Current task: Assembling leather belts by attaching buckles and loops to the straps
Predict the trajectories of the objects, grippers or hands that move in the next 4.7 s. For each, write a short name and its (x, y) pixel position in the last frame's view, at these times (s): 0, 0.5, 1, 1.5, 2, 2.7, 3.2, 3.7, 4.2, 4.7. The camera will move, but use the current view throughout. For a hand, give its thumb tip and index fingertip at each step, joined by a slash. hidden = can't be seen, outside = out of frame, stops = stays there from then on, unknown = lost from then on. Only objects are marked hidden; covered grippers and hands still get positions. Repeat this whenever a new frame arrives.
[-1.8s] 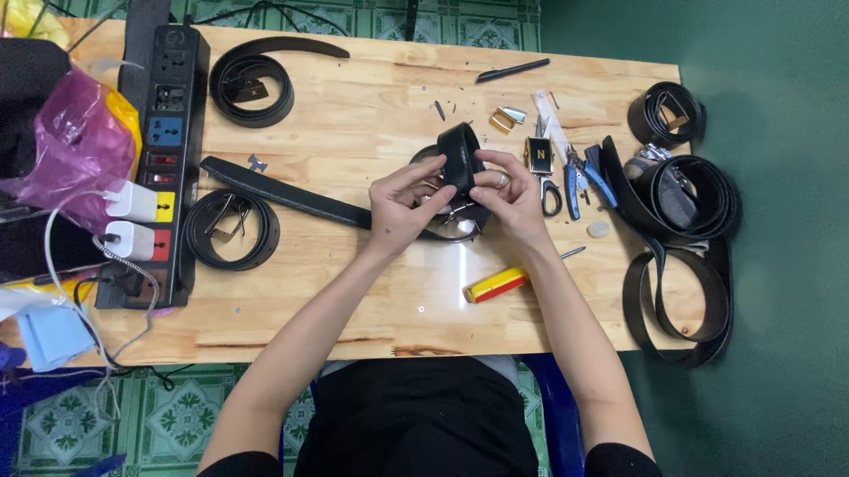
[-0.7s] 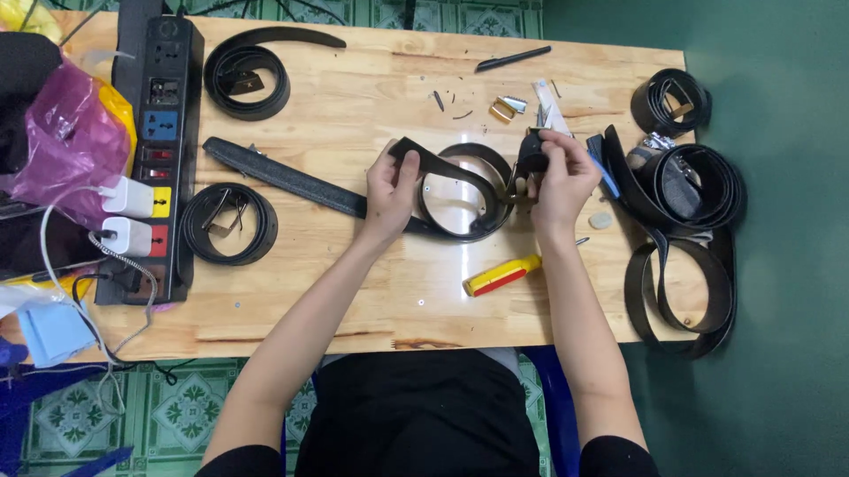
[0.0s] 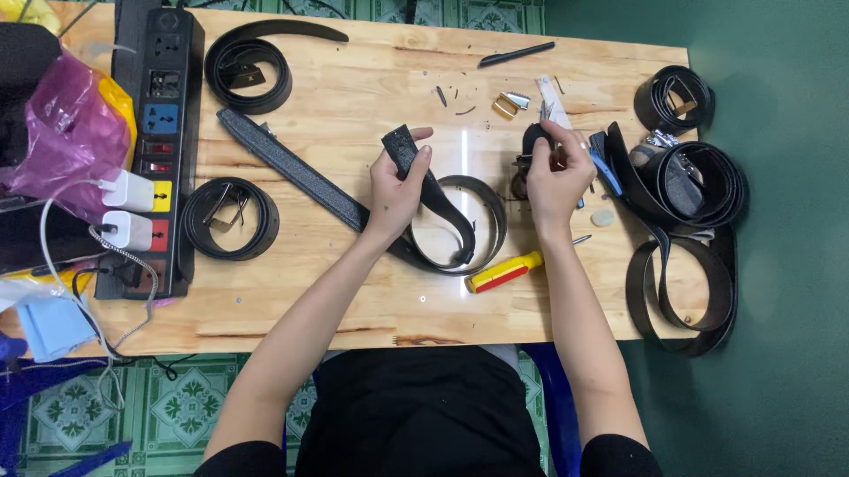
silver pin buckle with black leather tab: (529, 164) (517, 155) (515, 156) (508, 159) stops
yellow and red screwdriver: (515, 268) (515, 268) (515, 268) (515, 268) (515, 268) (536, 264) (551, 252) stops
left hand: (424, 152)/(426, 138) (439, 162)/(432, 129) (438, 158)/(434, 126) (435, 161)/(437, 127) (423, 161)/(427, 160) (438, 163)/(423, 164) (435, 161)/(419, 147) (435, 157)/(422, 145) (437, 157)/(423, 149) (439, 154)/(421, 153)
right hand: (542, 141)/(543, 121) (521, 146)/(523, 124) (519, 147)/(518, 122) (508, 149)/(504, 141) (512, 235)/(528, 225) (531, 261)/(543, 242) (584, 195)/(597, 178) (603, 184)/(603, 180) (594, 179)/(590, 174) (454, 161)/(462, 154)

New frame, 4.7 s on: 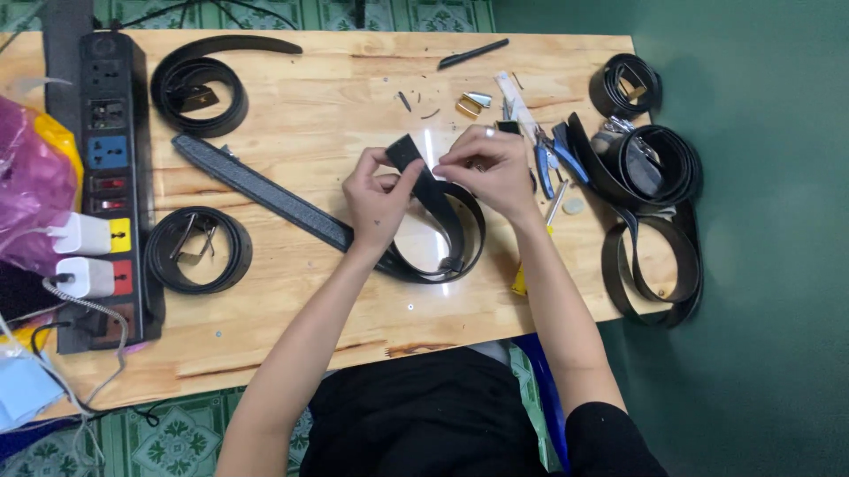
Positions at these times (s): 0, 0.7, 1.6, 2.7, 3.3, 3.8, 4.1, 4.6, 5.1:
long black leather belt strap: (422, 268) (428, 272) (430, 274) (427, 210) (419, 202) (418, 200) (419, 197) (433, 188) (435, 185)
left hand: (415, 162)/(398, 162) (421, 170)/(424, 162) (422, 172)/(428, 166) (431, 202)/(439, 213) (433, 203)/(435, 208) (436, 212)/(439, 207) (426, 186)/(434, 181) (442, 182)/(445, 171) (445, 183)/(453, 172)
right hand: (434, 169)/(441, 161) (433, 166)/(436, 165) (433, 168)/(434, 148) (454, 192)/(447, 201) (440, 194)/(441, 164) (441, 194)/(439, 140) (448, 172)/(444, 144) (438, 179)/(447, 161) (443, 175)/(451, 156)

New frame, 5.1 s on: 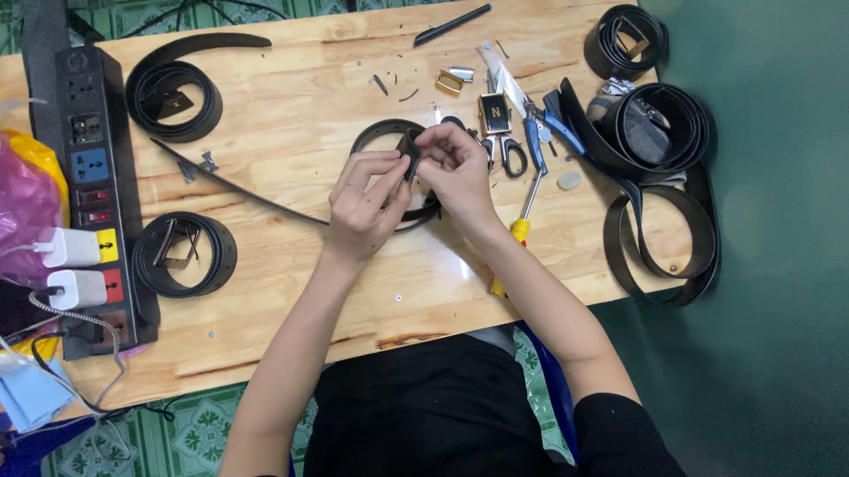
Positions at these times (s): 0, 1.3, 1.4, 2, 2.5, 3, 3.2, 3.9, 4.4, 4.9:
long black leather belt strap: (401, 172) (407, 177) (407, 176) (408, 176) (414, 181) (409, 172) (405, 170) (408, 166) (406, 166) (384, 150)
blue-handled flush cutters: (545, 131) (545, 131) (545, 131) (545, 131) (545, 131) (531, 127) (535, 137) (558, 115) (527, 115) (479, 106)
left hand: (406, 170)/(410, 158) (388, 161)/(390, 148) (390, 162)/(391, 148) (398, 168)/(398, 154) (374, 154)/(387, 144) (396, 165)/(368, 126) (391, 165)/(362, 120) (401, 169)/(403, 152) (404, 181)/(404, 156) (400, 170)/(388, 149)
right hand: (413, 161)/(420, 139) (396, 160)/(409, 133) (397, 159)/(410, 135) (404, 165)/(409, 137) (507, 124)/(499, 106) (520, 120)/(527, 116) (536, 149)/(549, 140) (578, 120)/(584, 125) (539, 114)/(555, 111) (453, 139)/(489, 94)

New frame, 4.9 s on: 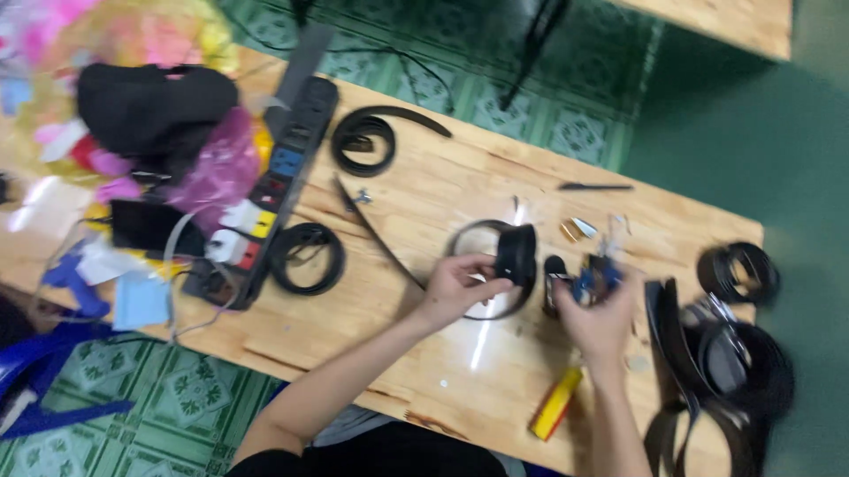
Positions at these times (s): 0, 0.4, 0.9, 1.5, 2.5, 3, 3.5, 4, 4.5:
long black leather belt strap: (501, 265) (501, 262) (506, 262) (512, 263) (498, 288) (497, 288) (500, 288) (501, 289) (516, 282)
blue-handled flush cutters: (597, 276) (566, 286) (569, 306) (577, 298) (544, 306) (545, 318) (548, 318) (558, 305) (567, 301)
left hand: (507, 287)/(504, 265) (507, 279)/(499, 261) (505, 276)/(504, 265) (525, 303)/(519, 288) (493, 270)/(497, 249) (498, 267)/(503, 251) (505, 283)/(510, 260) (523, 327)/(531, 288) (516, 306)/(527, 271)
right hand: (559, 284)/(608, 267) (536, 283)/(570, 253) (546, 302)/(547, 272) (530, 297)/(550, 284) (501, 330)/(521, 289) (503, 313)/(527, 291) (517, 324)/(551, 271) (539, 314)/(542, 277) (533, 303)/(551, 275)

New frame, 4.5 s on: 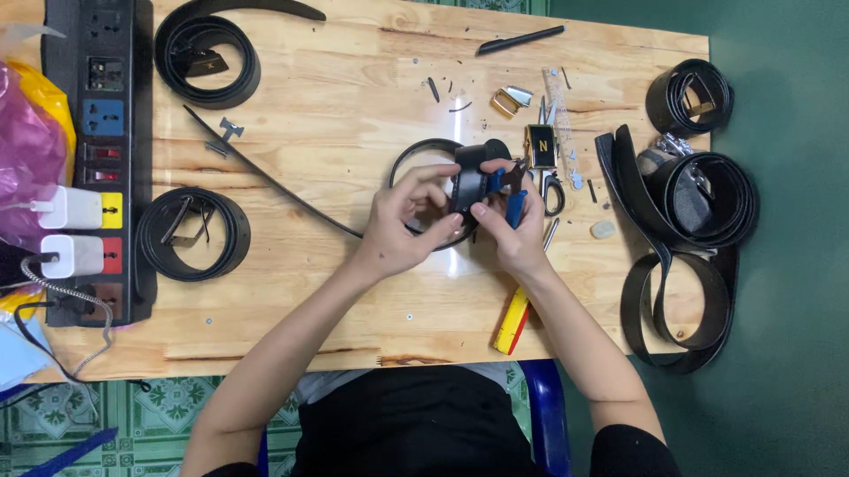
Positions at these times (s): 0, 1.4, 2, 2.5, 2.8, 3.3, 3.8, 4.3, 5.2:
long black leather belt strap: (448, 186) (418, 159) (415, 155) (421, 146) (421, 140) (418, 141) (416, 144) (424, 140) (426, 136)
blue-handled flush cutters: (508, 192) (471, 207) (469, 209) (466, 209) (472, 207) stops
left hand: (455, 214)/(455, 168) (434, 187)/(421, 159) (431, 181)/(431, 162) (426, 181)/(444, 170) (430, 184)/(437, 160) (434, 188)/(428, 155) (435, 183)/(437, 166) (429, 182)/(440, 164) (434, 189)/(435, 158)
right hand: (475, 204)/(489, 164) (455, 206)/(470, 173) (456, 201)/(469, 172) (458, 205)/(466, 172) (462, 202)/(464, 172) (466, 199)/(471, 169) (466, 203)/(470, 169) (461, 205)/(466, 175) (459, 203)/(466, 177)

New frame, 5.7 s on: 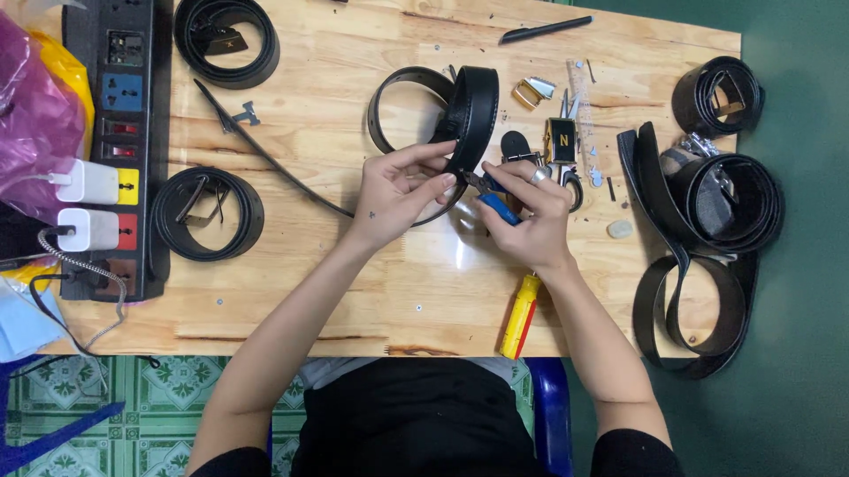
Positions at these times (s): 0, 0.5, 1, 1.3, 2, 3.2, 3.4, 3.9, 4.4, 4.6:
long black leather belt strap: (448, 125) (450, 123) (444, 125) (448, 125) (449, 124) (468, 125) (468, 123) (464, 124) (459, 122) (450, 125)
left hand: (453, 180)/(452, 148) (454, 177)/(452, 146) (449, 176)/(442, 144) (452, 174)/(449, 146) (452, 176)/(457, 152) (455, 178)/(467, 159) (458, 180)/(466, 157) (458, 180)/(465, 153) (455, 178)/(457, 144) (456, 186)/(452, 142)
right hand: (479, 194)/(482, 164) (476, 199)/(475, 171) (482, 191)/(491, 161) (479, 191)/(492, 160) (480, 190)/(492, 159) (475, 199)/(485, 182) (477, 199)/(486, 179) (476, 203)/(480, 182) (473, 193)/(481, 170) (480, 193)/(486, 166)

